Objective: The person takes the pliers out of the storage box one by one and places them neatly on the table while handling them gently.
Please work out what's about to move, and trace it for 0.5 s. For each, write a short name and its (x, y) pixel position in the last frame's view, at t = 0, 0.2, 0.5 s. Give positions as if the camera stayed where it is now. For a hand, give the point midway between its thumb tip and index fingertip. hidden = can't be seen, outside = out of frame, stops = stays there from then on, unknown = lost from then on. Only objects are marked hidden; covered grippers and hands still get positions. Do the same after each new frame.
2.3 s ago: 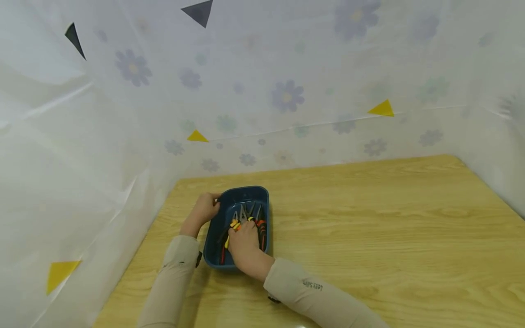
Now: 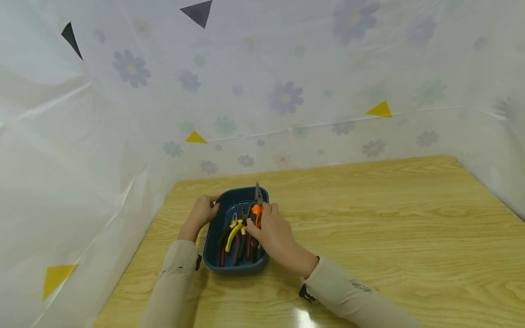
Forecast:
orange and black long-nose pliers: (258, 212) (263, 211) (272, 209)
right hand: (257, 214) (262, 212) (271, 210)

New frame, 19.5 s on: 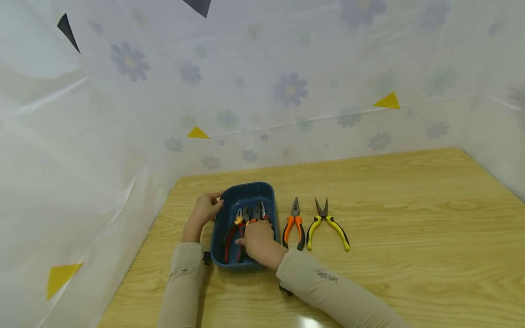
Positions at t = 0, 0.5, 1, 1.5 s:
right hand: (249, 239) (248, 241) (247, 230) (252, 220)

